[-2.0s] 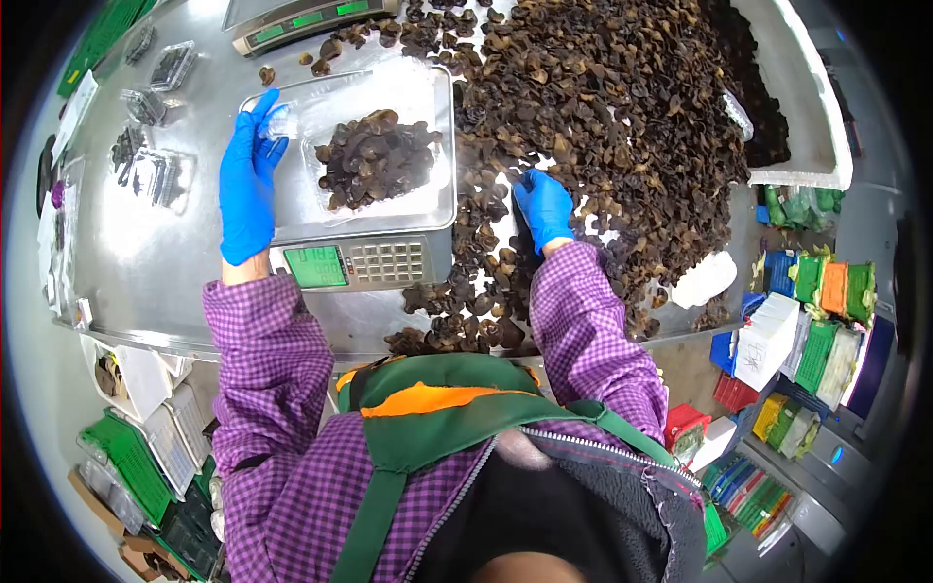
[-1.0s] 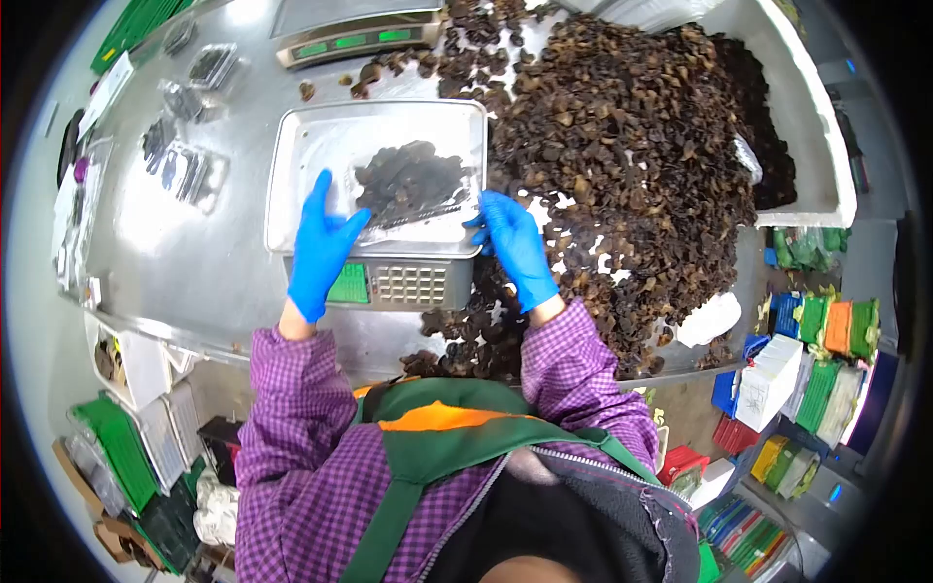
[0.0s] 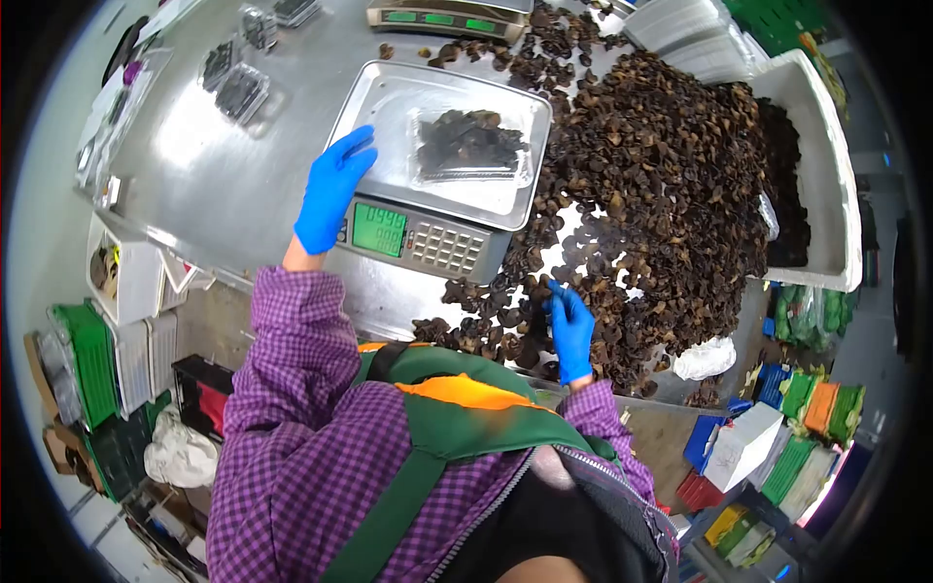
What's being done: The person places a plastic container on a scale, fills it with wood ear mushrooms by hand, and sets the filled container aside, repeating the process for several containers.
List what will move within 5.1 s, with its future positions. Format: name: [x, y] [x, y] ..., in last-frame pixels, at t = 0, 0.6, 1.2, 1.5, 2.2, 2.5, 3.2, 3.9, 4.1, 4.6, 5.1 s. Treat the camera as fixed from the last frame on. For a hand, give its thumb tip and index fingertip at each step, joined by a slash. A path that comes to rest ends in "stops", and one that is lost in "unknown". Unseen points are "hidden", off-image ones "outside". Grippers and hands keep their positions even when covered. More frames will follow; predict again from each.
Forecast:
clear plastic clamshell container: [468, 146] [476, 149] [231, 88] [245, 94] stops
stack of clear plastic containers: [714, 55] [714, 55] [714, 55] [714, 55] [714, 55] [714, 55] [716, 56] [793, 78] [779, 169] [664, 354] [653, 353]
clear plastic clamshell container: hidden hidden hidden hidden hidden hidden hidden hidden [675, 116] [679, 152] [679, 152]
clear plastic clamshell container: hidden hidden hidden hidden hidden hidden hidden hidden [677, 64] [636, 66] [636, 66]
left hand: [371, 154]/[369, 130] [446, 125]/[429, 111] [230, 99]/[229, 89] [312, 162]/[312, 145] [544, 290]/[555, 280] [559, 306]/[566, 297] [540, 285]/[540, 278] [632, 192]/[629, 181] [681, 137]/[679, 151] [635, 350]/[633, 331] [620, 259]/[619, 250]
right hand: [555, 299]/[554, 283] [525, 348]/[524, 338] [526, 346]/[526, 339] [524, 347]/[525, 342] [609, 300]/[602, 288] [746, 160]/[728, 164] [738, 65]/[731, 62] [810, 144]/[797, 125] [790, 260]/[775, 239] [702, 375]/[710, 362] [701, 356]/[710, 331]

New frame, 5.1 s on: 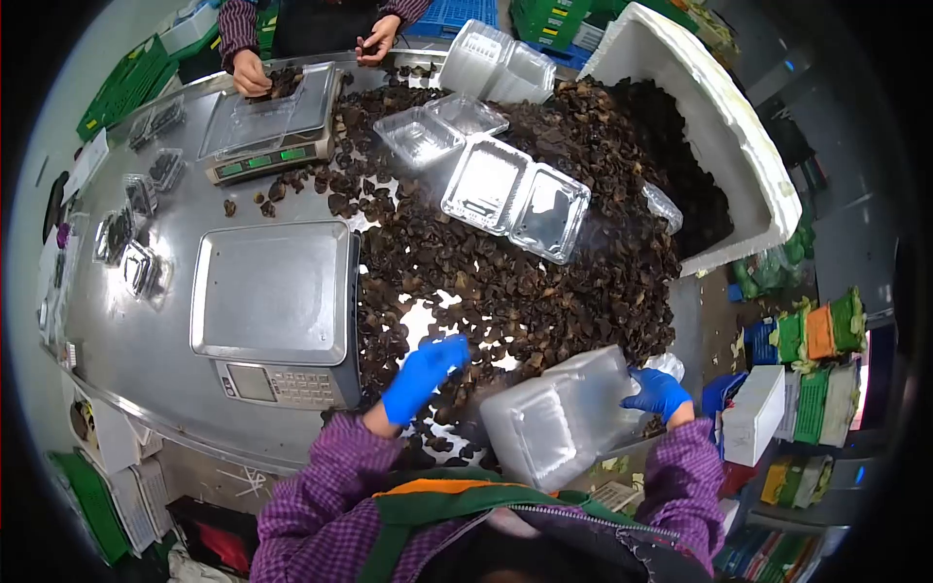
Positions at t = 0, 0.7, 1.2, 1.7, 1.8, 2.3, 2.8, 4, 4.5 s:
stack of clear plastic containers: [561, 417] [564, 479] stops
clear plastic clamshell container: [515, 198] [540, 181] [707, 353] [620, 439] [629, 448] [615, 428] [616, 438] [593, 444] [608, 445]
clear plastic clamshell container: [439, 127] [434, 135] [581, 395] [547, 473] [546, 477] [537, 488] [523, 480] hidden hidden
left hand: [456, 353]/[461, 340] [409, 156]/[410, 158] [545, 463]/[547, 431] [538, 496]/[542, 497] [540, 503]/[545, 498] [531, 515]/[537, 484] [561, 529]/[581, 484] [540, 501]/[562, 463] [502, 507]/[504, 443]
right hand: [621, 399]/[628, 366] [510, 216]/[502, 202] [688, 436]/[689, 430] [593, 511]/[577, 498] [580, 516]/[575, 496] [544, 482]/[558, 461] [557, 487]/[564, 474] [552, 484]/[556, 467] [576, 513]/[577, 506]

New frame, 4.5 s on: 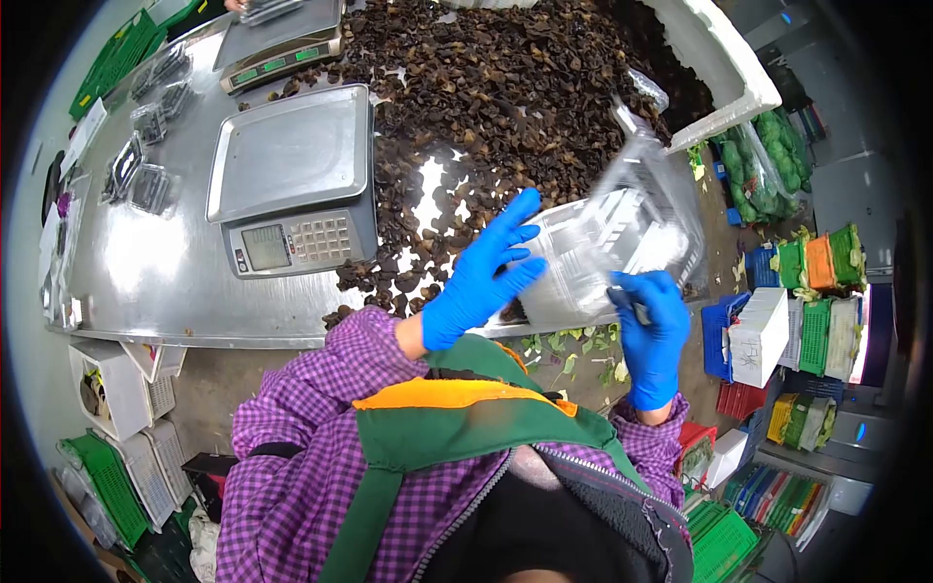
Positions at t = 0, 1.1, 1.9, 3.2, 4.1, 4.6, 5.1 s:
clear plastic clamshell container: [630, 219] [293, 155] [295, 155] [303, 151] stops
handful of wood ear mushrooms: hidden [452, 102] [276, 159] [296, 161] [303, 157] stops
left hand: [539, 265]/[531, 198] [248, 173]/[243, 158] [253, 178]/[243, 150] [286, 168]/[260, 131] [191, 171]/[191, 158] [201, 174]/[200, 161] [207, 168]/[208, 154]
right hand: [615, 294]/[616, 273] [440, 110]/[451, 95] [279, 182]/[264, 147] [295, 154]/[279, 135] [386, 153]/[388, 113] [342, 116]/[342, 106] [338, 143]/[330, 127]

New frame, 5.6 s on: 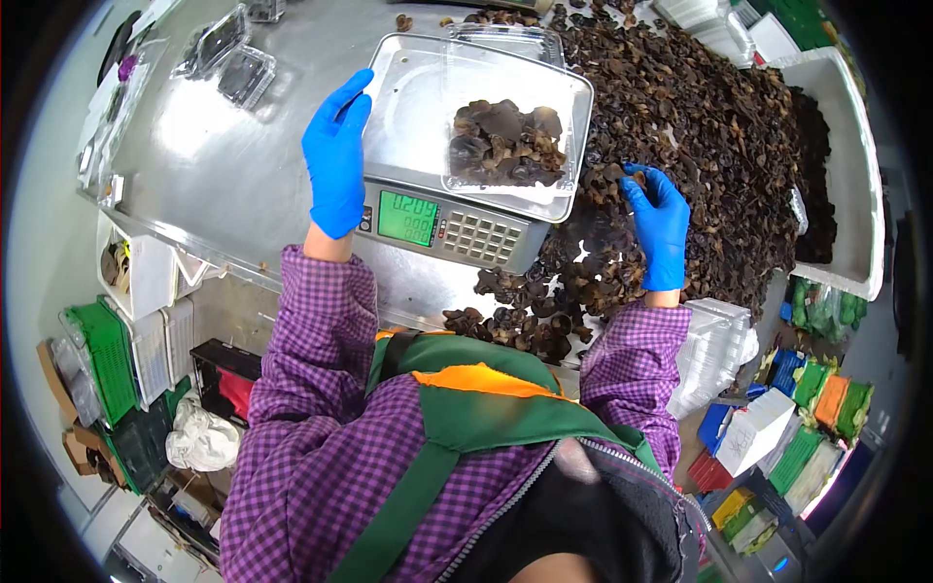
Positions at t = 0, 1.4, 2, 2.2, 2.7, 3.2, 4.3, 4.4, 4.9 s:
clear plastic clamshell container: [506, 138] [506, 138] [507, 134] [507, 128] [509, 144] [505, 141] [508, 135] [507, 140] [280, 15]
clear plastic clamshell container: hidden hidden hidden hidden hidden hidden [729, 350] [757, 334] [517, 117]
left hand: [365, 103]/[367, 78] [393, 96]/[387, 75] [440, 64]/[440, 53] [428, 35]/[446, 32] [449, 127]/[434, 88] [440, 166]/[430, 124] [473, 110]/[450, 83] [480, 114]/[471, 99] [338, 56]/[334, 53]
right hand: [626, 182]/[633, 168] [592, 153]/[601, 134] [600, 147]/[607, 138] [624, 166]/[632, 156] [594, 164]/[592, 154] [583, 197]/[584, 177] [697, 388]/[703, 391] [712, 380]/[719, 377] [518, 200]/[523, 148]

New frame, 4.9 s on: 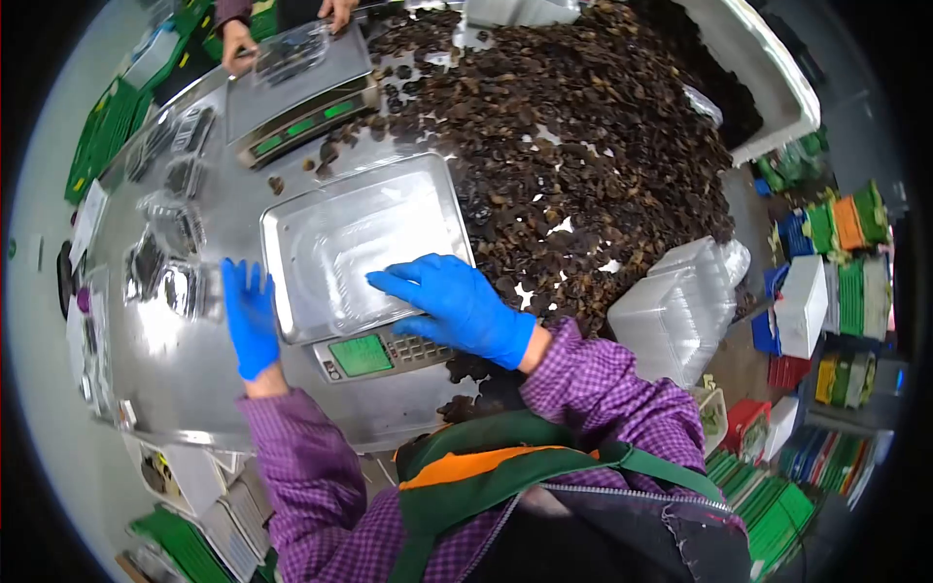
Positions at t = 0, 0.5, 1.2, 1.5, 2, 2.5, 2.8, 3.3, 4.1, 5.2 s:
clear plastic clamshell container: [372, 248] [371, 246] [391, 249] stops
handful of wood ear mushrooms: hidden hidden [485, 212] [367, 273] [380, 268] [378, 272] stops
left hand: [228, 270]/[228, 259] [351, 280]/[315, 240] [351, 283]/[327, 245] [354, 289]/[332, 248] [342, 285]/[322, 252] [390, 286]/[345, 247] [320, 296]/[296, 270] [310, 304]/[293, 281] [309, 288]/[303, 265] [285, 243]/[277, 224]
right hand: [410, 314]/[386, 275] [473, 212]/[501, 158] [475, 241]/[469, 196] [384, 294]/[365, 228] [505, 265]/[504, 244] [393, 245]/[388, 221] [410, 223]/[398, 200] [401, 247]/[386, 214] [449, 235]/[443, 201] [516, 237]/[519, 231]

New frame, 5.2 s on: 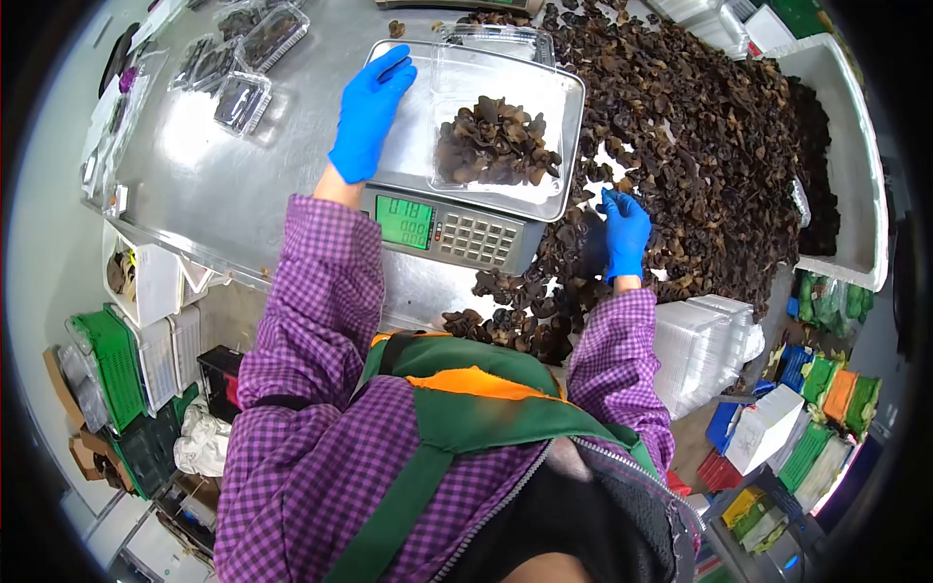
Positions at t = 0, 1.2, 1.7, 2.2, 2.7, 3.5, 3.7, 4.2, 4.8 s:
clear plastic clamshell container: [496, 134] [496, 134] [496, 134] [499, 136] [243, 44] [239, 24] stops
clear plastic clamshell container: hidden hidden [719, 343] [754, 297] [555, 123] [490, 118] [496, 127] [509, 139] [496, 126]
handful of wood ear mushrooms: hidden hidden hidden hidden hidden hidden [642, 179] [523, 135] [493, 147]
left hand: [408, 69]/[403, 51] [416, 165]/[409, 128] [406, 128]/[404, 100] [469, 107]/[457, 93] [249, 80]/[241, 70] [438, 128]/[426, 80] [437, 138]/[425, 86] [465, 154]/[464, 97] [435, 128]/[438, 95]
right hand: [605, 197]/[608, 194] [613, 238]/[616, 224] [674, 369]/[690, 350] [703, 354]/[714, 341] [519, 206]/[534, 139] [648, 186]/[668, 180] [637, 184]/[649, 176] [525, 148]/[543, 124] [602, 221]/[632, 205]

